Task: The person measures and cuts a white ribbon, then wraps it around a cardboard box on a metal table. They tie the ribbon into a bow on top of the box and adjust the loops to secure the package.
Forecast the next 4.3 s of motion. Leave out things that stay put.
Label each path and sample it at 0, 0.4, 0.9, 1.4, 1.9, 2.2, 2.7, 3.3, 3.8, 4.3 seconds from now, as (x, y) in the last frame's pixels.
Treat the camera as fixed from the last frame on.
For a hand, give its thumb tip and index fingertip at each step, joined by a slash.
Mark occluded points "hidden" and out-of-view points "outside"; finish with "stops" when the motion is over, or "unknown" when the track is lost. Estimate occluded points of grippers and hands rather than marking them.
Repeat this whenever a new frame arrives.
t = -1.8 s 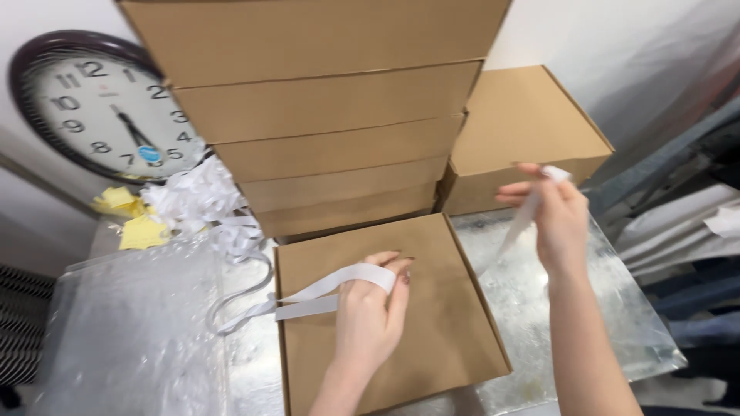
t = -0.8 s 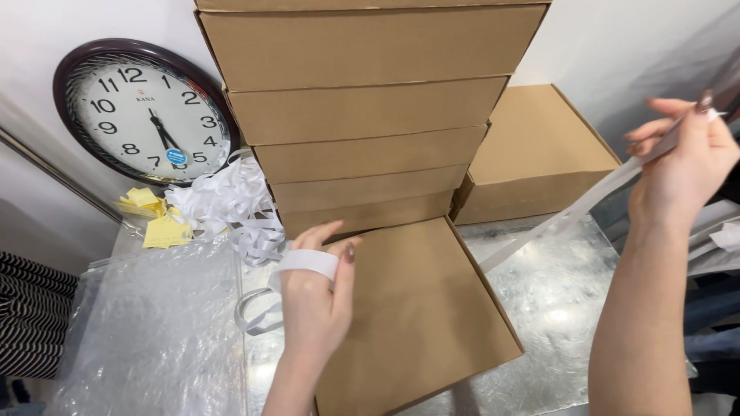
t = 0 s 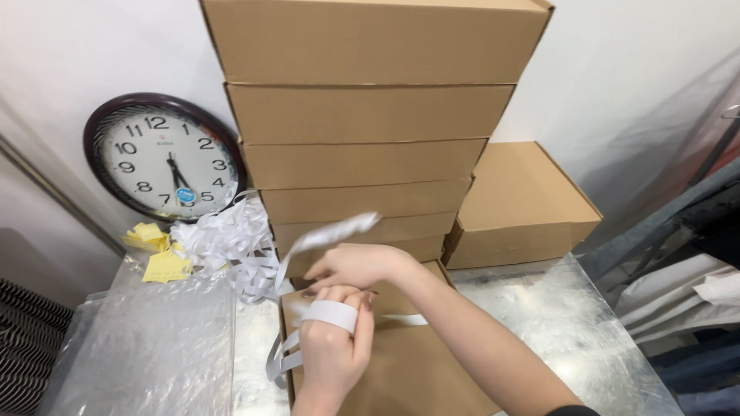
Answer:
long white ribbon: (324, 312) (324, 300) (399, 263) (431, 318) (438, 323) (438, 320) (405, 322) (403, 322) (367, 336) (369, 341)
left hand: (365, 299)/(369, 299) (383, 299)/(382, 289) (399, 312)/(384, 274) (330, 320)/(347, 312) (379, 310)/(403, 297) (383, 305)/(382, 307) (288, 343)/(281, 353) (257, 358)/(231, 388) (253, 389)/outside (255, 407)/outside
right hand: (310, 291)/(307, 283) (387, 352)/(369, 337) (464, 274)/(482, 306) (588, 249)/(589, 274) (582, 247)/(579, 272) (595, 244)/(592, 267) (637, 240)/(623, 245) (647, 212)/(627, 214) (466, 320)/(458, 296) (465, 322)/(466, 323)

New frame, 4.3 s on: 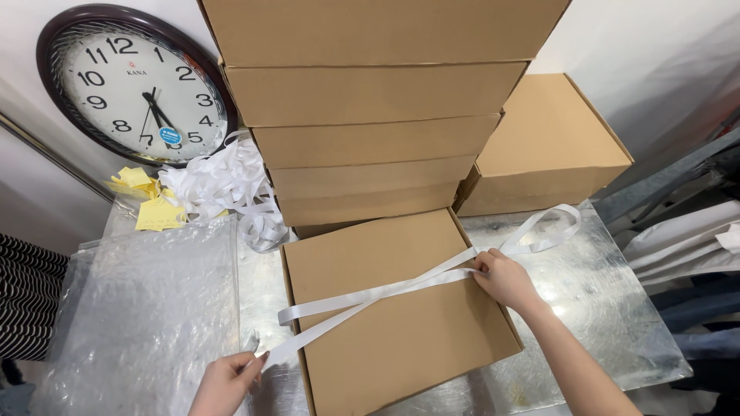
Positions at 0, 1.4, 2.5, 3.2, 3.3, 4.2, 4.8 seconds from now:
brown cardboard box: (395, 303) (395, 303) (400, 330) (407, 351) (408, 350) (397, 347) (397, 347)
long white ribbon: (379, 292) (385, 315) (403, 358) (415, 394) (410, 390) (402, 377) (399, 344)
left hand: (266, 357)/(259, 385) outside outside outside outside outside outside
right hand: (480, 273)/(481, 273) (348, 233)/(340, 216) (499, 350)/(505, 355) (454, 361)/(463, 341) (414, 353)/(429, 344) (389, 331)/(397, 346) (361, 257)/(363, 278)

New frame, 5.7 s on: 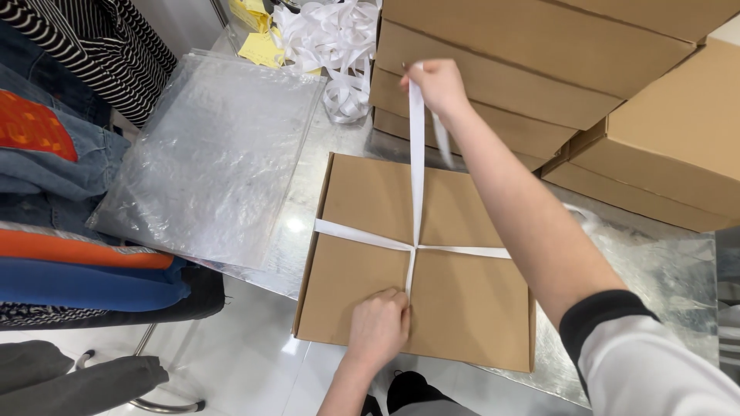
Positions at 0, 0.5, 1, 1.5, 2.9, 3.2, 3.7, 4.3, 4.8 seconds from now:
brown cardboard box: (419, 259) (419, 259) (419, 259) (419, 259) (428, 256) (425, 258) (408, 245) (408, 238) (408, 238)
long white ribbon: (415, 246) (422, 255) (425, 256) (421, 241) (437, 250) (439, 244) (436, 239) (439, 235) (438, 242)
left hand: (401, 310)/(398, 318) (404, 309)/(398, 317) (408, 315)/(403, 321) (406, 316)/(404, 327) (399, 214)/(399, 208) (418, 182)/(435, 163) (416, 169)/(429, 158) (419, 164)/(433, 156) (421, 164)/(434, 158)
right hand: (409, 67)/(401, 85) (415, 135)/(431, 147) (426, 206)/(432, 214) (424, 160)/(421, 164) (433, 289)/(435, 292) (428, 285)/(438, 298) (438, 295)/(446, 317) (442, 324)/(438, 338) (445, 349)/(430, 367)

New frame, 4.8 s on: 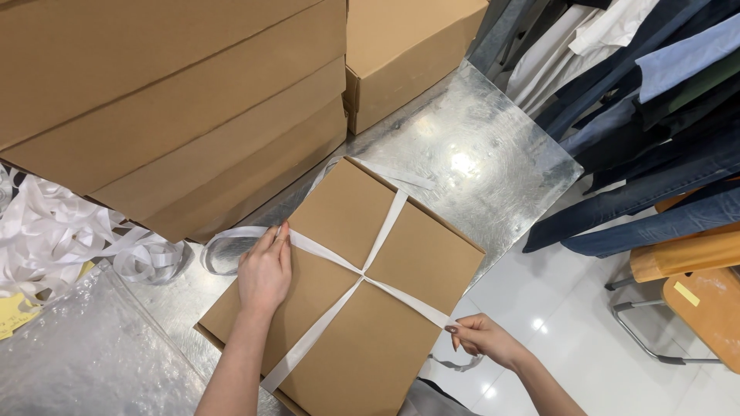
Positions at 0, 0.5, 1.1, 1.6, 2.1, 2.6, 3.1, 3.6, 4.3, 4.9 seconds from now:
brown cardboard box: (345, 298) (344, 294) (342, 273) (343, 259) (349, 266) (366, 283) (376, 297) (364, 289) (341, 300) (344, 287)
long white ribbon: (363, 275) (364, 273) (359, 254) (357, 245) (359, 245) (368, 250) (369, 260) (348, 246) (327, 245) (332, 219)
left hand: (283, 244)/(285, 226) (284, 242)/(287, 223) (289, 224)/(280, 204) (283, 217)/(277, 201) (266, 254)/(243, 228) (303, 380)/(275, 362) (325, 410)/(292, 391) outside (269, 377)/(227, 361) (274, 367)/(236, 341)
right hand: (449, 327)/(457, 349) (452, 325)/(449, 340) (460, 284)/(456, 287) (450, 300)/(446, 307) (454, 298)/(459, 298) (480, 221)/(468, 213) (481, 229)/(467, 221) (477, 225)/(466, 221) (459, 204)/(451, 200) (493, 170)/(471, 176)

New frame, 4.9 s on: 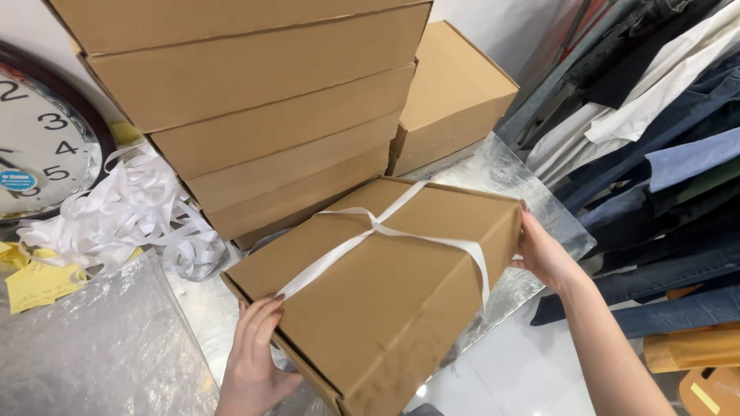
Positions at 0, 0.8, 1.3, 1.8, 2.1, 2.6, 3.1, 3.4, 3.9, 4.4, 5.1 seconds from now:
brown cardboard box: (382, 283) (369, 242) (332, 189) (330, 181) (318, 152) (308, 152) (304, 185) (302, 195) (303, 232) (342, 287) (360, 302)
long white ribbon: (377, 226) (463, 212) (476, 162) (499, 169) (439, 135) (444, 151) (417, 219) (414, 224) (442, 237) (466, 289) (458, 294)
left hand: (301, 354)/(280, 315) (306, 344)/(245, 292) (310, 337)/(210, 297) (312, 364)/(178, 314) (305, 388)/(203, 330) (290, 405)/(203, 351) (286, 383)/(195, 351) (293, 380)/(207, 360) (281, 380)/(226, 355) (302, 372)/(282, 370) (294, 320)/(280, 342)
right hand: (518, 207)/(497, 212) (465, 273)/(456, 298) (477, 291)/(460, 310) (438, 248)/(428, 228) (379, 229)/(377, 209) (367, 237)/(351, 236) (434, 294)/(403, 312) (402, 310)/(403, 318) (508, 379)/(545, 415) (514, 382)/(552, 412) (425, 256)/(463, 287)

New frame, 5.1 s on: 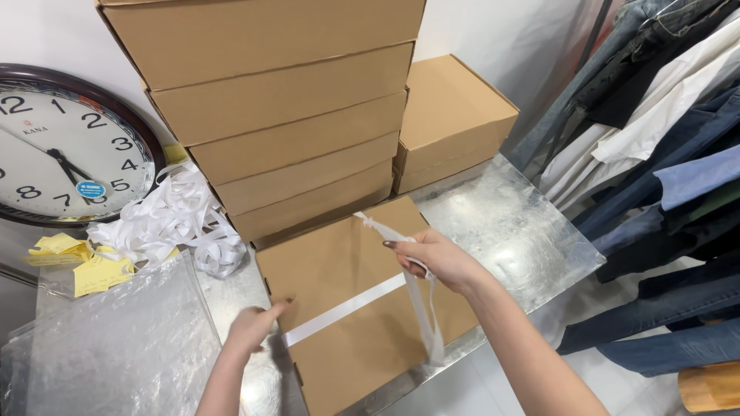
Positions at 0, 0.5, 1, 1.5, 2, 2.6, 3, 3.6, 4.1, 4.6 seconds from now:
brown cardboard box: (358, 306) (373, 289) stops
long white ribbon: (410, 277) (409, 275) (427, 238) (418, 229) (416, 225) (420, 227) (398, 233) (384, 267) (386, 266) (382, 271)
left hand: (286, 305)/(275, 325) (382, 245)/(389, 226) (367, 193)/(377, 211) (347, 158)/(359, 186) (350, 145)/(368, 155) (350, 169)/(362, 171) (349, 179)/(383, 202) (333, 220)/(347, 226) (335, 222)/(353, 224) (338, 226)/(358, 233)
right hand: (385, 245)/(415, 271) (390, 252)/(406, 273) (415, 194)/(426, 217) (410, 146)/(411, 165) (398, 139)/(398, 146) (378, 134)/(372, 137) (325, 132)/(331, 140) (290, 180)/(283, 179) (370, 235)/(352, 237) (354, 240)/(355, 245)

